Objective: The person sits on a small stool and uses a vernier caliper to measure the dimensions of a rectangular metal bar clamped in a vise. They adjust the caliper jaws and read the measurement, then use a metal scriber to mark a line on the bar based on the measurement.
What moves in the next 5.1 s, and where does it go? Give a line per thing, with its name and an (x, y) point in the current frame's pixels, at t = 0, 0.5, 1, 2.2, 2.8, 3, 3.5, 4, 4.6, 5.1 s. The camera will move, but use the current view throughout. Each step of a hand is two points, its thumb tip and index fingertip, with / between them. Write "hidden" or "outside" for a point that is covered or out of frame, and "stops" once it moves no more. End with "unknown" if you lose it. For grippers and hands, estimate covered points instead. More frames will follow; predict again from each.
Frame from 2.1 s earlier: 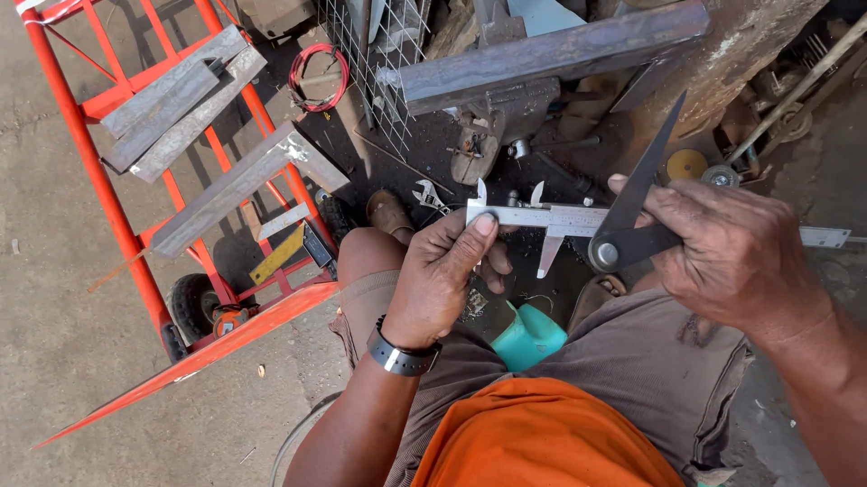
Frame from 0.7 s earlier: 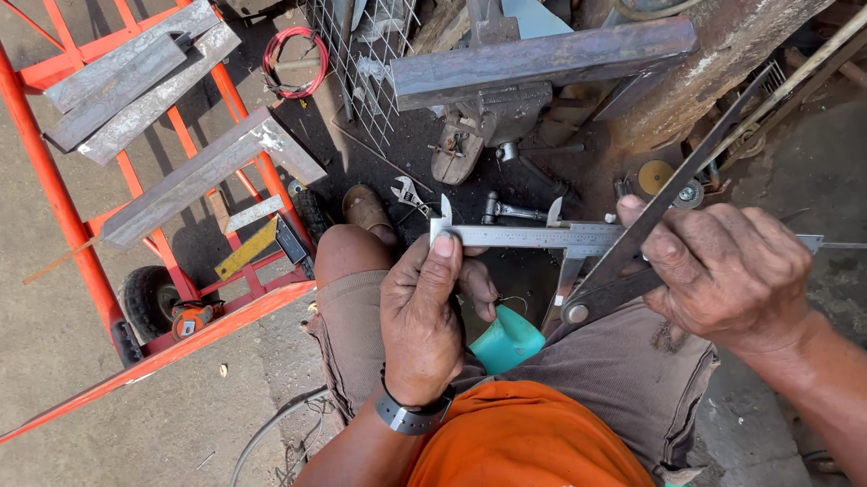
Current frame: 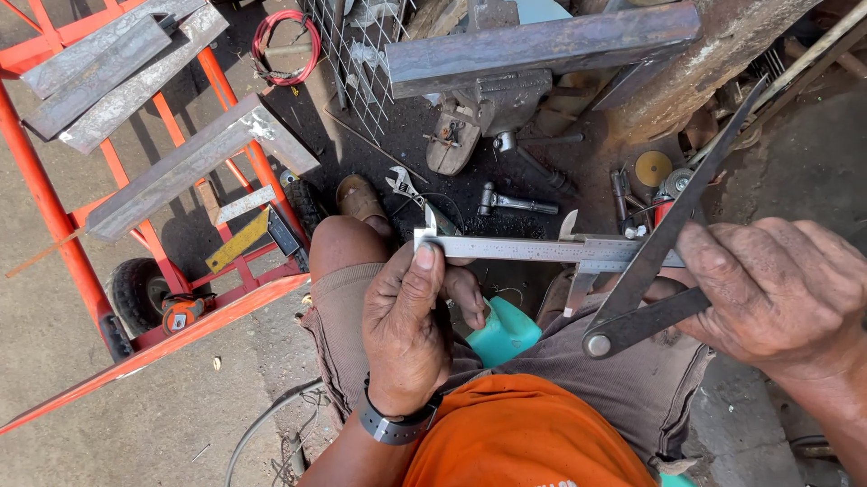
silver vernier caliper: (603, 253) (573, 256) (573, 264) (561, 260) (566, 264) (566, 264) (566, 261) (567, 261) (570, 244) (572, 241)
dark metal divider (V-shaped scriber): (648, 277) (616, 273) (636, 285) (624, 287) (629, 294) (629, 294) (629, 291) (630, 291) (634, 277) (633, 275)
left hand: (426, 249)/(461, 281) (524, 269)/(507, 225) (524, 268)/(508, 236) (550, 276)/(488, 250) (557, 280)/(472, 271) (556, 277)/(469, 267) (557, 273)/(467, 266) (560, 274)/(466, 267) (574, 260)/(480, 249) (575, 257)/(482, 242)
right hand: (642, 293)/(686, 230) (634, 334)/(655, 231) (633, 286)/(667, 237) (625, 294)/(660, 241) (634, 300)/(667, 238) (636, 300)/(667, 237) (641, 295)/(667, 234) (640, 294)/(669, 235) (648, 314)/(675, 220) (649, 326)/(676, 217)

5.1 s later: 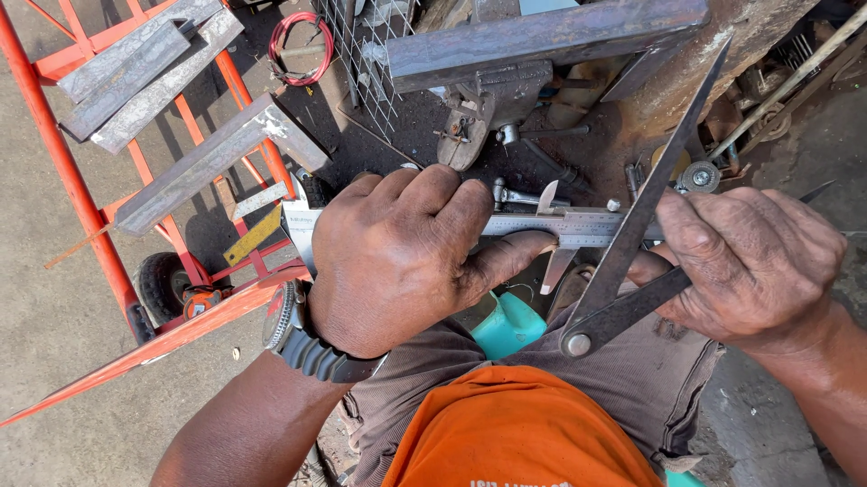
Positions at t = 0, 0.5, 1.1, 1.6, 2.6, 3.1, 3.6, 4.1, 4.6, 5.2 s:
silver vernier caliper: (555, 226) (554, 223) (552, 221) (552, 219) (557, 256) (546, 258) (548, 265) (536, 254) (489, 156) (395, 62)
dark metal divider (V-shaped scriber): (622, 261) (620, 258) (618, 256) (618, 254) (615, 236) (597, 239) (586, 242) (586, 245) (551, 209) (740, 235)
left hand: (553, 239)/(461, 225) (549, 237)/(459, 220) (546, 235)/(457, 218) (544, 232)/(453, 218) (542, 264)/(481, 238) (539, 267)/(479, 240) (536, 271)/(487, 245) (538, 258)/(498, 225) (493, 224)/(498, 198) (354, 76)/(337, 99)
right hand: (636, 312)/(665, 202) (646, 323)/(661, 199) (639, 301)/(663, 198) (628, 262)/(659, 197) (612, 235)/(598, 216) (582, 256)/(589, 237) (585, 260)/(578, 258) (570, 262)/(569, 252) (517, 229)/(522, 219) (793, 192)/(760, 195)

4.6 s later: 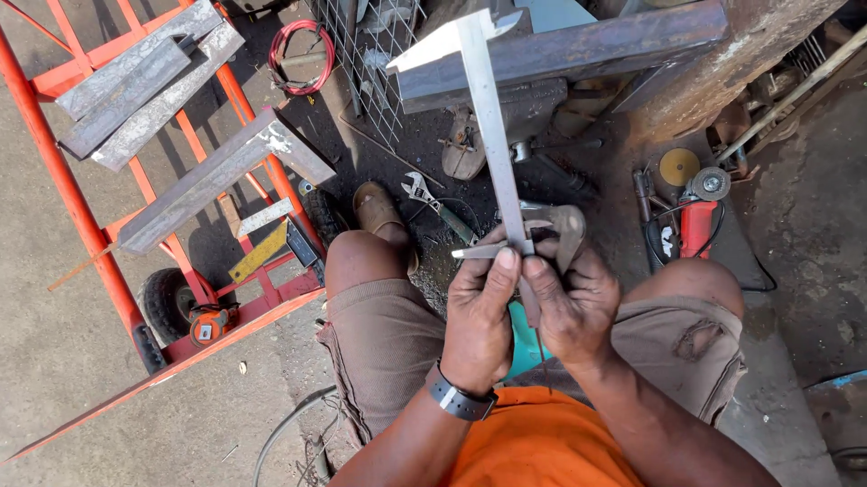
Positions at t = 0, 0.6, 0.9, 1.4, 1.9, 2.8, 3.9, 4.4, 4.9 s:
silver vernier caliper: (504, 183) (407, 90) (399, 84) (419, 88) (424, 88) (428, 91) (428, 89) (426, 95) (222, 2)
dark metal divider (V-shaped scriber): (569, 237) (764, 260) (696, 232) (701, 201) (690, 194) (641, 79) (638, 62) (666, 143) (764, 273)
left hand: (510, 255)/(514, 226) (365, 106)/(347, 129) (379, 89)/(368, 89) (399, 87)/(353, 97) (405, 87)/(361, 97) (410, 87)/(361, 101) (410, 86)/(357, 100) (411, 85)/(355, 97) (234, 16)/(212, 48)
right hand: (533, 257)/(538, 246) (820, 217)/(784, 219) (744, 210)/(688, 214) (661, 186)/(660, 191) (650, 178)/(654, 181) (555, 62)/(554, 62) (546, 51)/(545, 49) (571, 139)/(570, 141) (676, 221)/(661, 216)

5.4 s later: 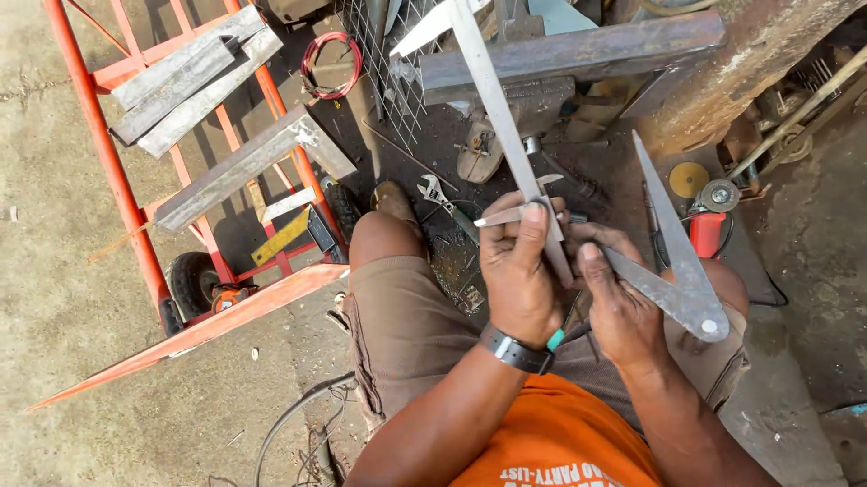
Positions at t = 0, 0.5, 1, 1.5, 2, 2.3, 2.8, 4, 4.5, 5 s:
silver vernier caliper: (512, 149) (568, 207) (581, 283) (580, 298) (573, 292) (587, 297) (577, 303) (640, 249) (652, 244) (666, 235)
dark metal divider (V-shaped scriber): (681, 281) (754, 308) (761, 340) (749, 315) (732, 345) (700, 365) (649, 347) (756, 376) (751, 368) (773, 366)
left hand: (536, 206)/(526, 198) (454, 254)/(462, 204) (470, 237)/(496, 255) (477, 261)/(498, 276) (458, 253)/(479, 269) (485, 263)/(504, 279) (521, 268)/(520, 299) (509, 255)/(522, 241) (545, 260)/(533, 235) (561, 244)/(540, 226)
right hand: (592, 245)/(579, 231) (649, 262)/(646, 259) (651, 301)/(642, 279) (634, 293)/(636, 294) (622, 320)/(625, 285) (607, 324)/(619, 282) (580, 336)/(584, 286) (664, 300)/(671, 228) (676, 298)/(720, 226) (688, 273)/(733, 216)

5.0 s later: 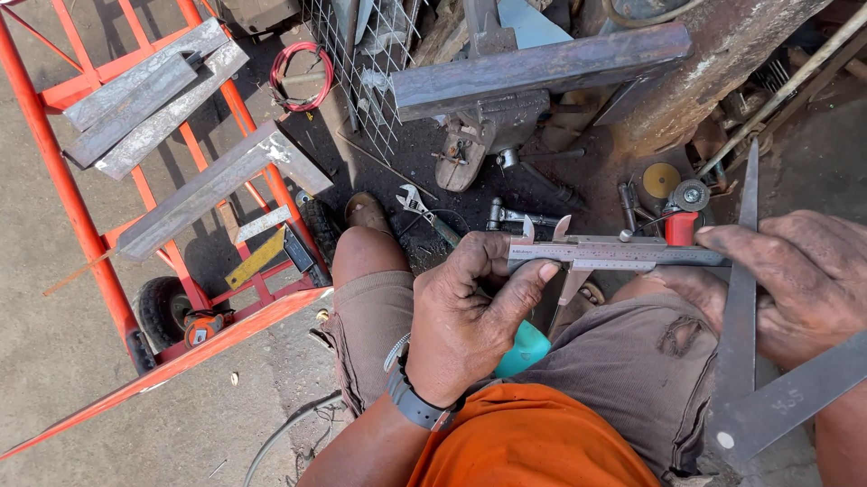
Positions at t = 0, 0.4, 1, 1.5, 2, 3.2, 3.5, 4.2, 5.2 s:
silver vernier caliper: (648, 254) (652, 252) (657, 242) (663, 193) (676, 171) (677, 165) (677, 162) (678, 159) (611, 204)
dark metal divider (V-shaped scriber): (756, 379) (754, 372) (755, 355) (733, 276) (727, 244) (724, 241) (723, 237) (722, 234) (652, 258)
left hand: (544, 271)/(522, 252) (551, 270)/(529, 250) (554, 257)/(532, 248) (551, 207)/(533, 201) (555, 180)/(535, 178) (554, 175)/(534, 172) (554, 172)/(536, 166) (554, 167)/(536, 161) (546, 196)/(541, 200)
right hand: (669, 287)/(710, 230) (668, 284)/(717, 228) (668, 280)/(717, 222) (645, 211)/(701, 187) (643, 187)/(697, 156) (636, 181)/(706, 159) (640, 179)/(705, 157) (642, 175)/(705, 152) (578, 217)/(616, 193)

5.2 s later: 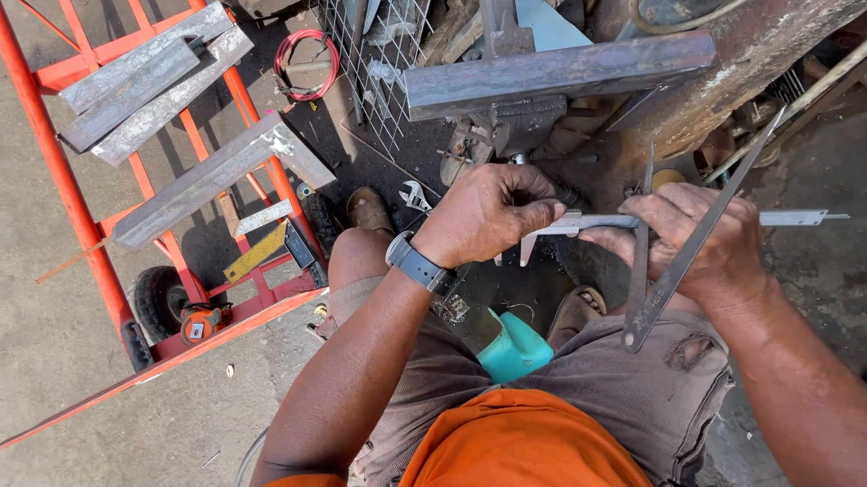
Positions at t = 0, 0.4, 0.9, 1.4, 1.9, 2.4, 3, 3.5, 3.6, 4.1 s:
silver vernier caliper: (626, 221) (626, 222) (642, 215) (647, 214) (636, 223) (591, 236) (586, 242) (571, 236) (565, 235) (484, 225)
dark metal divider (V-shaped scriber): (664, 277) (667, 281) (690, 286) (695, 287) (685, 291) (639, 295) (628, 302) (631, 303) (627, 304) (636, 284)
left hand: (559, 210)/(553, 213) (559, 204)/(560, 206) (525, 228)/(516, 215) (531, 225)/(514, 206) (534, 234)/(519, 195) (530, 240)/(532, 224) (525, 237)/(521, 240) (431, 200)/(441, 164) (443, 236)/(441, 194) (470, 163)/(468, 160)
right hand: (589, 231)/(631, 209) (590, 231)/(632, 207) (620, 233)/(652, 192) (623, 227)/(658, 188) (619, 243)/(648, 202) (569, 246)/(605, 226) (559, 251)/(593, 231) (556, 248)/(580, 232) (552, 243)/(572, 234) (568, 221)/(566, 201)

